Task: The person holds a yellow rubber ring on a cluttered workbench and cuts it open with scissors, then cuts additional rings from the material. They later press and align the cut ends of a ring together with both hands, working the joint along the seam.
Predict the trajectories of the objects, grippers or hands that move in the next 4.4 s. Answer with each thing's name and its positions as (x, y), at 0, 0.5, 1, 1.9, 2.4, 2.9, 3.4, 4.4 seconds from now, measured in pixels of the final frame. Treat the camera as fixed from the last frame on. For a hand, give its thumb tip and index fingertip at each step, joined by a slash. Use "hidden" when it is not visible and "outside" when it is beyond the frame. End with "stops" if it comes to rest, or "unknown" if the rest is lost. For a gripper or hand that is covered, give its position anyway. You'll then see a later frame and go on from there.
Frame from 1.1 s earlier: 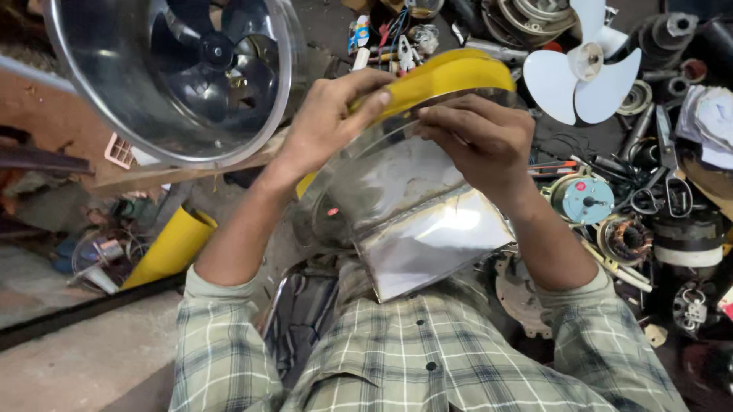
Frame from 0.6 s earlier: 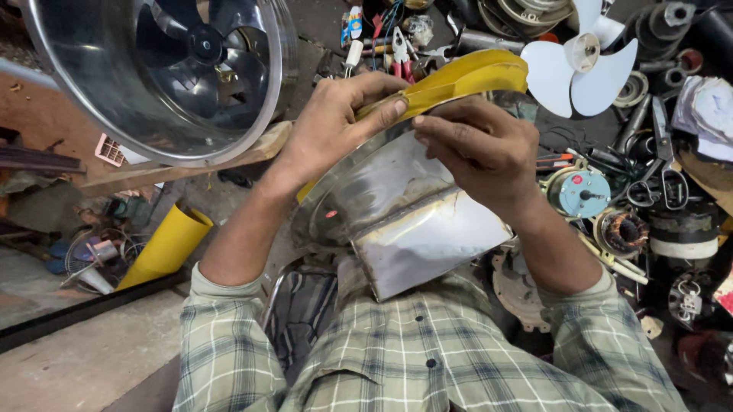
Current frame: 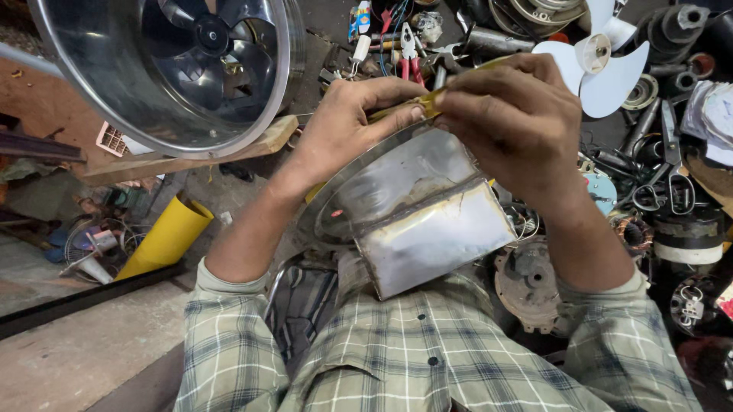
left hand: (418, 115)/(424, 92) (413, 115)/(415, 96) (364, 84)/(365, 60) (425, 90)/(436, 47) (407, 120)/(418, 89) (351, 94)/(350, 27) (374, 91)/(370, 44) (396, 160)/(438, 129)
right hand: (434, 121)/(438, 107) (425, 122)/(437, 99) (437, 143)/(449, 121) (414, 133)/(430, 109) (407, 149)/(419, 135) (413, 211)/(438, 194) (416, 213)/(441, 194) (445, 212)/(481, 197)

